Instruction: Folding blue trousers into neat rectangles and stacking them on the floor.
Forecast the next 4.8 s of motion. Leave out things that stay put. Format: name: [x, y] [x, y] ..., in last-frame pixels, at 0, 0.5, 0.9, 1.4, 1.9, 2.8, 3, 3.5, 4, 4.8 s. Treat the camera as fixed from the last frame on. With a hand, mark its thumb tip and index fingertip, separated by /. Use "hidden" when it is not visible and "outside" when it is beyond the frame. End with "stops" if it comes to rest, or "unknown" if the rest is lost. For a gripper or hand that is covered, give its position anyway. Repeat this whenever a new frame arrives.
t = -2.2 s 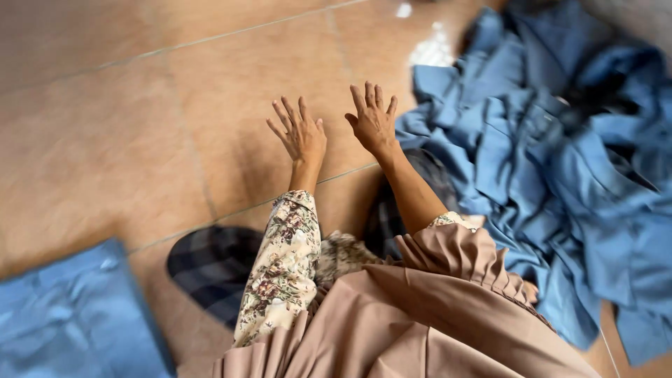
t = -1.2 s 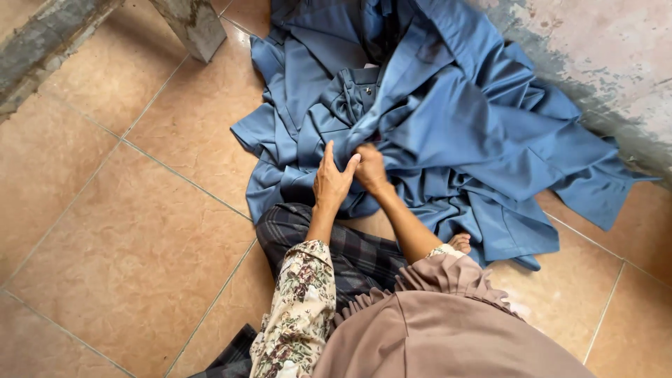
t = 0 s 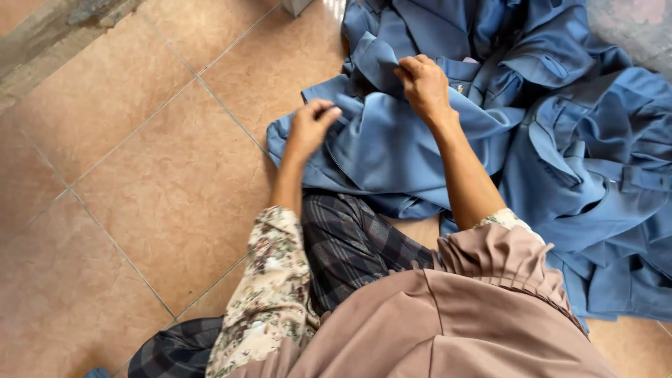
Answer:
blue trousers: [394, 136] [352, 183] [347, 194] [349, 203] [334, 204] [338, 195] [329, 198] [269, 188] [174, 170] [100, 300]
left hand: [336, 115]/[334, 109] [269, 243]/[239, 201] [290, 246]/[292, 232] [306, 275]/[309, 250] [326, 276]/[311, 247] [283, 242]/[288, 234] [216, 192]/[224, 183] [62, 212]/[65, 200] unknown
right hand: [397, 73]/[398, 66] [323, 220]/[310, 221] [337, 246]/[330, 253] [403, 241]/[411, 232] [408, 191]/[423, 199] [434, 193]/[441, 191] [414, 156]/[420, 151] [364, 132]/[375, 127] [273, 148]/[271, 149] [93, 306]/[98, 300]

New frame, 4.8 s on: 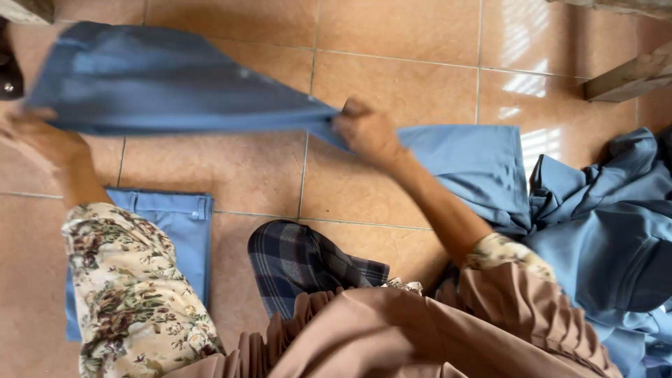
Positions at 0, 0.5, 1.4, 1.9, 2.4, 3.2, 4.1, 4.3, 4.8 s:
blue trousers: [284, 110] [297, 133] [274, 82] [277, 115] [279, 119] [284, 120] [284, 126] [286, 125] [302, 129]
left hand: [62, 124]/[49, 115] [287, 141]/[308, 155] [133, 70]/[155, 60] [212, 172]/[215, 188] [285, 164]/[280, 167] [266, 157]/[257, 156] [272, 169]/[236, 172] [271, 165]/[232, 160] [347, 159]/[345, 145]
right hand: [337, 123]/[339, 121] [315, 165]/[307, 157] [504, 111]/[501, 104] [462, 185]/[450, 173] [451, 93]/[449, 87] [475, 84]/[480, 65] [449, 169]/[456, 167] [438, 167]/[458, 165] [474, 155]/[485, 138]

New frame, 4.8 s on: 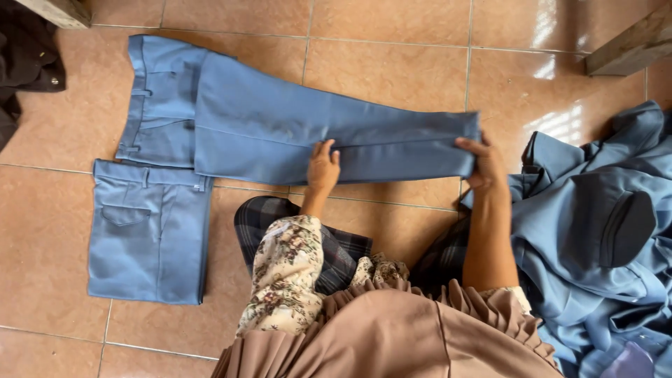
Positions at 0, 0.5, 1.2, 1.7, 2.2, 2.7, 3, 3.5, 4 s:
blue trousers: [289, 126] [362, 140] [312, 129] [304, 132] [385, 143] [366, 145] [376, 139] [379, 146] [334, 159]
left hand: [337, 154]/[334, 140] [450, 213]/[438, 176] [351, 174]/[347, 182] [313, 177]/[292, 158] [424, 226]/[412, 203] [412, 238]/[407, 240] [330, 170]/[326, 164] [336, 186]/[321, 184] [299, 189]/[301, 180]
right hand: [459, 144]/[470, 127] [552, 122]/[567, 79] [434, 167]/[450, 153] [426, 171]/[436, 157] [470, 120]/[479, 97] [383, 194]/[395, 167] [399, 186]/[402, 155] [382, 222]/[395, 177] [386, 215]/[382, 178]

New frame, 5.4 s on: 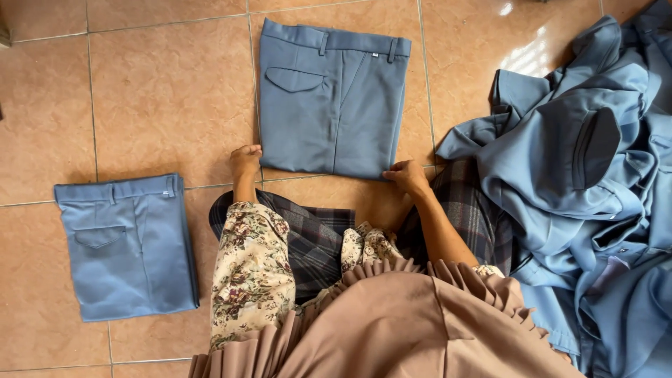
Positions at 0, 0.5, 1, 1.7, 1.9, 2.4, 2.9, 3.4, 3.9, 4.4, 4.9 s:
blue trousers: [331, 103] [334, 103] [336, 107] [331, 110] [331, 112] [323, 114] [306, 145] [100, 250] [130, 281] [130, 278] [106, 282]
left hand: [259, 152]/[260, 146] [270, 159]/[267, 158] [272, 155]/[270, 158] [258, 144]/[252, 153] [297, 159]/[267, 159] [327, 174]/[302, 180] [281, 189]/[264, 180] [91, 335]/[61, 320] [180, 332]/[170, 338] [181, 331]/[162, 345] [150, 268]/[113, 271]
right hand: [384, 175]/[390, 173] [397, 173]/[401, 171] [401, 176]/[405, 175] [390, 169]/[392, 170] [384, 178]/[392, 170] [359, 174]/[362, 175] [386, 106]/[388, 108] [120, 129]/[126, 116] [173, 217]/[180, 198] [176, 217]/[178, 193] [167, 236]/[138, 220]

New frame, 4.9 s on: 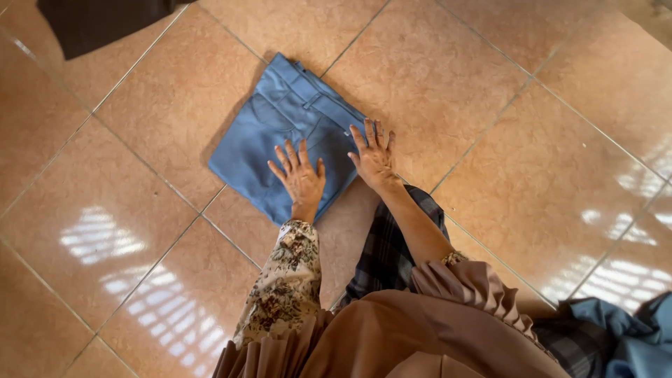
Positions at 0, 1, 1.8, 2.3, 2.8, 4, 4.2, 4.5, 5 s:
left hand: [319, 162]/[303, 141] [609, 313]/[637, 296] outside outside outside outside outside [564, 361]/[595, 367] outside/[637, 373]
right hand: [351, 154]/[354, 125] [667, 359]/outside outside outside outside outside outside outside outside

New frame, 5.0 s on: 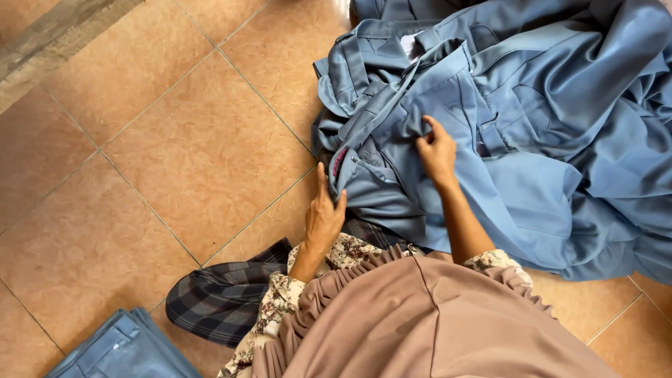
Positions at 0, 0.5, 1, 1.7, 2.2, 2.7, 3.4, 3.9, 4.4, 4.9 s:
blue trousers: [452, 168] [422, 173] [412, 176] [375, 169] [310, 177] [224, 228] [208, 238] [167, 263] [176, 250] [152, 263]
left hand: [344, 194]/[321, 164] [301, 188]/[313, 185] [285, 179]/[302, 176] [235, 131]/[223, 135] [140, 234]/[138, 248] [22, 366]/outside [176, 250]/[190, 252] [126, 317]/[141, 323] [228, 260]/[210, 256] [215, 264]/[207, 256]
right hand: [422, 142]/[425, 118] [378, 201]/[370, 174] [351, 175]/[342, 172] [340, 215]/[319, 197] [309, 213]/[296, 206] [240, 251]/[218, 244] [234, 259]/[216, 250] [273, 243]/[269, 228] [291, 191]/[300, 173] [214, 262]/[215, 249]

